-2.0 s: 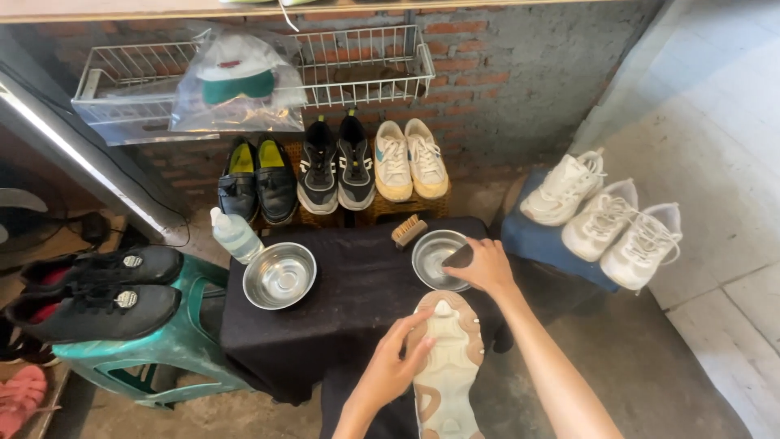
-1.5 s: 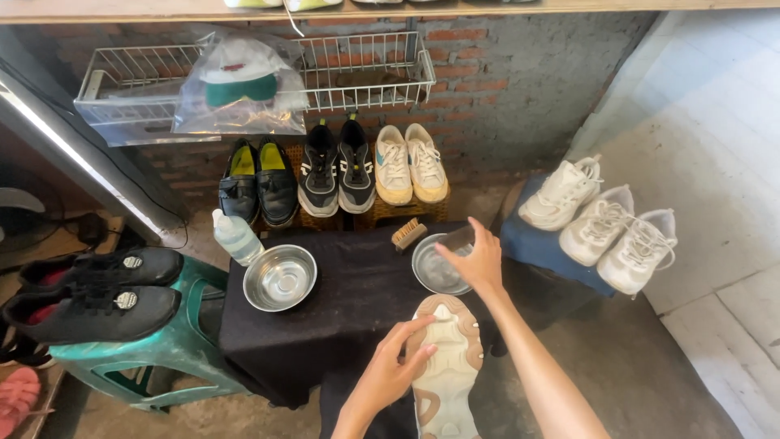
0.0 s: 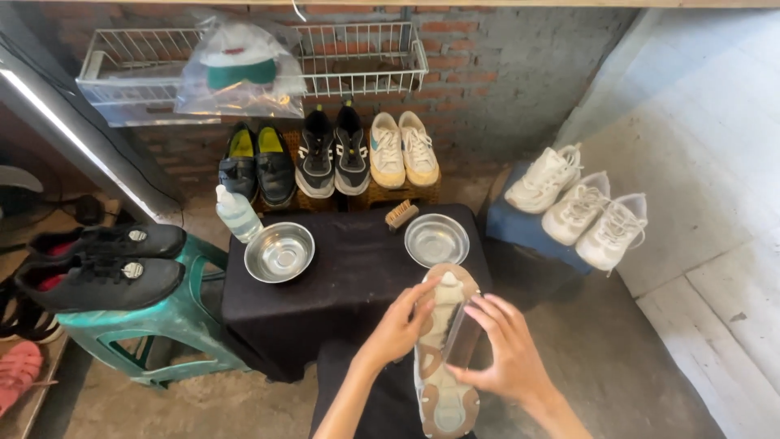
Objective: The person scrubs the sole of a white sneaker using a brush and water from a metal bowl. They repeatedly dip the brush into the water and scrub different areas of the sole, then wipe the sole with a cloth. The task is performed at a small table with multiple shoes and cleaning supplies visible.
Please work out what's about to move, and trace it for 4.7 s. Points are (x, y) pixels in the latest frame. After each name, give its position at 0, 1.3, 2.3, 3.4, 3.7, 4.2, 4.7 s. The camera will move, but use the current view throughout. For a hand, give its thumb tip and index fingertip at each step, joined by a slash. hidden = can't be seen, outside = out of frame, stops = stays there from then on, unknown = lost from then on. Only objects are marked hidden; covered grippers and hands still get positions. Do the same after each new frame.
dark brown scrubbing brush: (464, 334) (452, 343) (448, 351) (471, 276) (466, 276) (467, 275) (473, 266)
left hand: (431, 304)/(441, 280) (434, 310)/(447, 277) (434, 329)/(440, 275) (440, 331)/(440, 271) (440, 341)/(440, 274) stops
right hand: (447, 366)/(467, 307) (442, 377)/(440, 315) (439, 382)/(427, 321) (451, 294)/(489, 240) (448, 297)/(474, 242) (450, 290)/(468, 243) (450, 261)/(472, 251)

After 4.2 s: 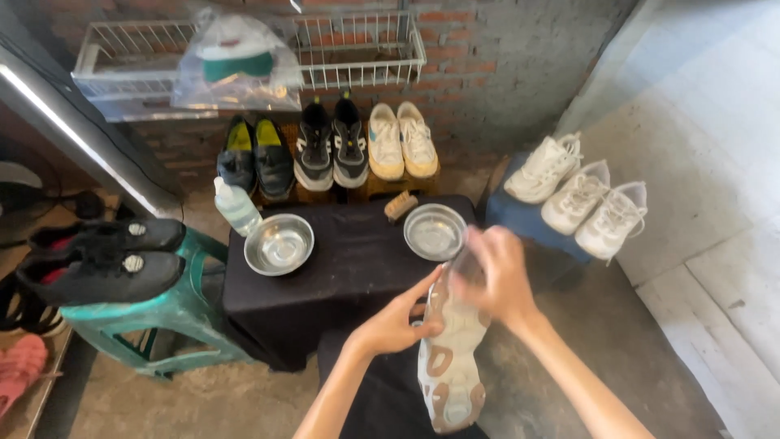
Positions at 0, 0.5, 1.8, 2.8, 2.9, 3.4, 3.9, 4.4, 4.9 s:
dark brown scrubbing brush: (466, 265) (471, 255) (493, 268) (485, 319) (493, 276) (486, 324) (484, 344) (496, 316) (475, 339)
left hand: (444, 335)/(441, 266) (444, 331)/(444, 269) (439, 328)/(442, 269) (437, 327)/(442, 265) (447, 330)/(447, 263) (436, 321)/(438, 262) (433, 323)/(438, 264) (426, 327)/(434, 267) (441, 307)/(439, 264)
right hand: (449, 279)/(466, 233) (448, 250)/(470, 241) (474, 274)/(502, 246) (479, 357)/(461, 302) (475, 309)/(483, 242) (486, 361)/(460, 323) (481, 378)/(460, 332) (479, 341)/(505, 286) (454, 370)/(482, 313)

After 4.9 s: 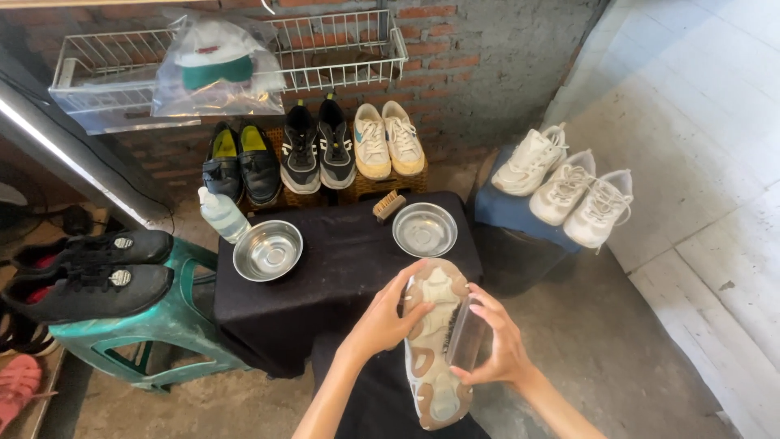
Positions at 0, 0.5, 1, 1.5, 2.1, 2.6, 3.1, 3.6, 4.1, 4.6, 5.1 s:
dark brown scrubbing brush: (467, 334) (460, 355) (470, 327) (483, 301) (490, 302) (474, 280) (473, 256) (469, 251) (463, 247) (459, 243) (459, 270)
left hand: (430, 305)/(427, 261) (428, 303)/(428, 268) (431, 306)/(431, 272) (430, 303)/(431, 268) (442, 314)/(438, 275) (438, 315)/(433, 270) (444, 314)/(433, 257) (443, 313)/(427, 253) (449, 320)/(425, 252) stops
right hand: (448, 365)/(473, 308) (452, 385)/(447, 333) (444, 352)/(464, 317) (462, 323)/(491, 270) (478, 349)/(470, 291) (457, 314)/(473, 251) (452, 276)/(480, 224) (451, 261)/(470, 224) (444, 256)/(456, 235) (442, 243)/(453, 238) (439, 282)/(460, 234)

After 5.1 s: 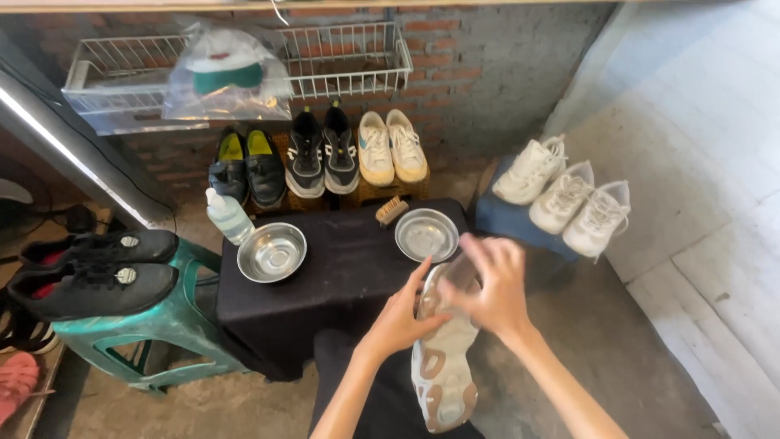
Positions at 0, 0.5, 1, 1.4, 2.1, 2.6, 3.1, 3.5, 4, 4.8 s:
dark brown scrubbing brush: (459, 274) (458, 278) (448, 292) (439, 300) (460, 281) (453, 296) (478, 286) (451, 332) (452, 300) (473, 304)
left hand: (449, 322)/(428, 252) (448, 326)/(442, 262) (442, 337)/(436, 263) (433, 327)/(439, 259) (446, 338)/(442, 263) (443, 345)/(440, 267) (445, 346)/(438, 263) (435, 298)/(439, 268) (432, 293)/(437, 266) (426, 296)/(433, 265)
right hand: (440, 286)/(461, 239) (437, 296)/(459, 247) (424, 320)/(445, 259) (419, 318)/(440, 263) (442, 293)/(475, 247) (434, 317)/(464, 260) (453, 302)/(493, 255) (431, 357)/(453, 297) (426, 325)/(471, 267) (445, 316)/(497, 275)

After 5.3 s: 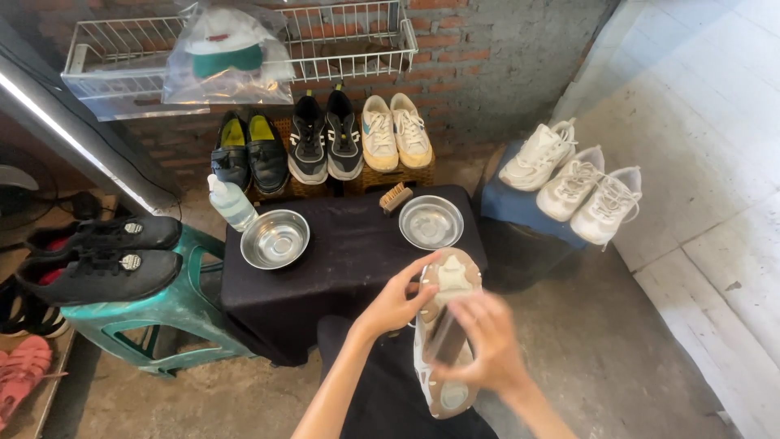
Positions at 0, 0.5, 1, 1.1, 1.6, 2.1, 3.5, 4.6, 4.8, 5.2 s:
dark brown scrubbing brush: (446, 338) (462, 302) (482, 307) (472, 323) (470, 326) (472, 301) (454, 358) (487, 314) (455, 346) (465, 314)
right hand: (426, 365)/(451, 303) (438, 306)/(486, 272) (461, 325)/(495, 272) (450, 332)/(482, 288) (453, 348)/(466, 298) (450, 319)/(479, 273) (433, 380)/(453, 323) (462, 324)/(511, 283) (438, 362)/(469, 312) (437, 334)/(478, 291)

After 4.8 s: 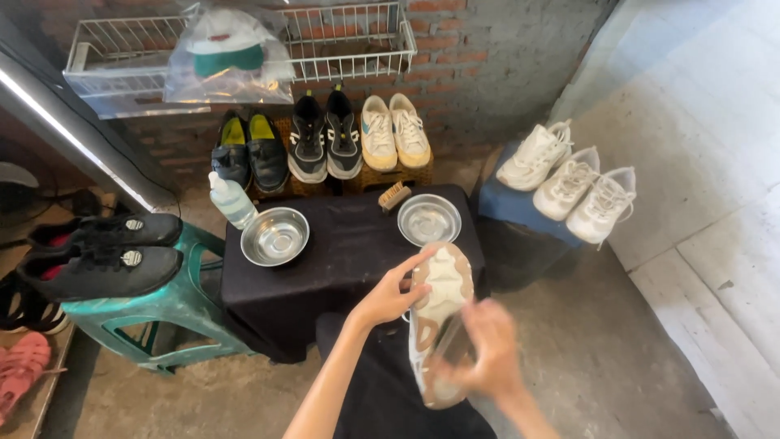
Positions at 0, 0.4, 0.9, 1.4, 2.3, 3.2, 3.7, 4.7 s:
dark brown scrubbing brush: (452, 341) (461, 311) (440, 321) (431, 341) (434, 340) (454, 312) (470, 270) (442, 276)
left hand: (429, 286)/(437, 251) (432, 285)/(440, 249) (432, 286)/(439, 249) (430, 287)/(440, 249) (434, 288)/(438, 249) (437, 287)/(443, 249) (441, 286)/(448, 251) (436, 303)/(423, 241)
right hand: (436, 357)/(466, 308) (434, 330)/(475, 288) (422, 334)/(444, 300) (409, 356)/(446, 311) (415, 348)/(441, 315) (439, 316)/(461, 282) (451, 297)/(480, 229) (424, 294)/(435, 233)

